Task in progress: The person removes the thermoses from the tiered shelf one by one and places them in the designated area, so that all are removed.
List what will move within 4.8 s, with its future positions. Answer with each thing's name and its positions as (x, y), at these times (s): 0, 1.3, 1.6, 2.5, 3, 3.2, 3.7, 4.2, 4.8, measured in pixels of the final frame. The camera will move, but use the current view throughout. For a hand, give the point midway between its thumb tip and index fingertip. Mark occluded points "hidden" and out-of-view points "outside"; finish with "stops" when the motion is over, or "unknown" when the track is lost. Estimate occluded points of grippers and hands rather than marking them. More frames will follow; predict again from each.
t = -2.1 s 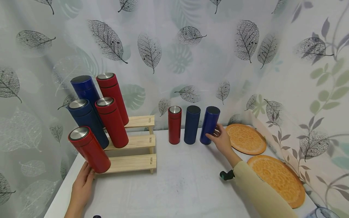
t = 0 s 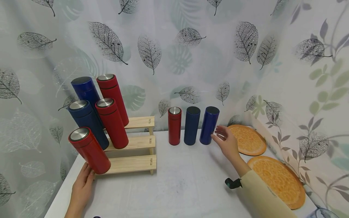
right hand: (215, 131) (196, 132) (189, 131) (164, 132) (154, 132) (151, 130) (143, 127) (135, 127) (129, 126)

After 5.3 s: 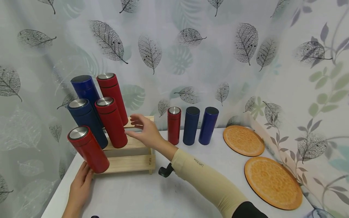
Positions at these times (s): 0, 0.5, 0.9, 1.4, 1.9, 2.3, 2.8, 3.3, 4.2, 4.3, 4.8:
red thermos with silver top: (112, 122) (112, 122) (112, 122) (112, 123) (112, 123) (113, 122) (122, 122) (130, 120) (145, 120) (146, 120) (156, 121)
right hand: (128, 125) (124, 123) (119, 125) (117, 126) (116, 126) (118, 125) (127, 125) (134, 124) (148, 123) (149, 123) (159, 124)

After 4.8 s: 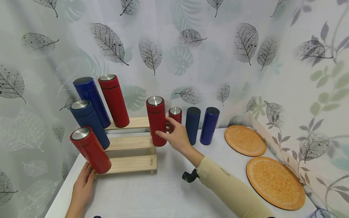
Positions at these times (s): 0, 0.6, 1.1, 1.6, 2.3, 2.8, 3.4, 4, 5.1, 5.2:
red thermos with silver top: (157, 122) (165, 124) (170, 128) (174, 134) (175, 139) stops
right hand: (160, 125) (168, 127) (173, 131) (177, 136) (178, 141) (179, 142) (179, 143) (181, 145) (180, 150) (178, 150)

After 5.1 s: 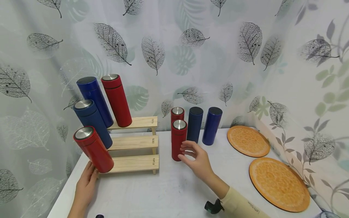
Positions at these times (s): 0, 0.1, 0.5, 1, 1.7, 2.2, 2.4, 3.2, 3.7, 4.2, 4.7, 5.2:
right hand: (182, 150) (180, 150) (172, 151) (154, 149) (131, 149) (122, 145) (119, 146) (105, 150) (100, 151) stops

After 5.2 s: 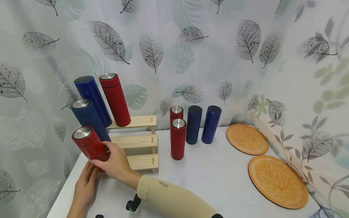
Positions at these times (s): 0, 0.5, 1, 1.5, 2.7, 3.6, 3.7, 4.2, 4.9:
red thermos with silver top: (92, 149) (93, 149) (103, 146) (108, 146) (128, 146) (144, 145) (146, 145) (154, 146) (169, 142)
right hand: (97, 151) (99, 151) (107, 148) (112, 148) (131, 149) (147, 147) (149, 147) (157, 148) (173, 145)

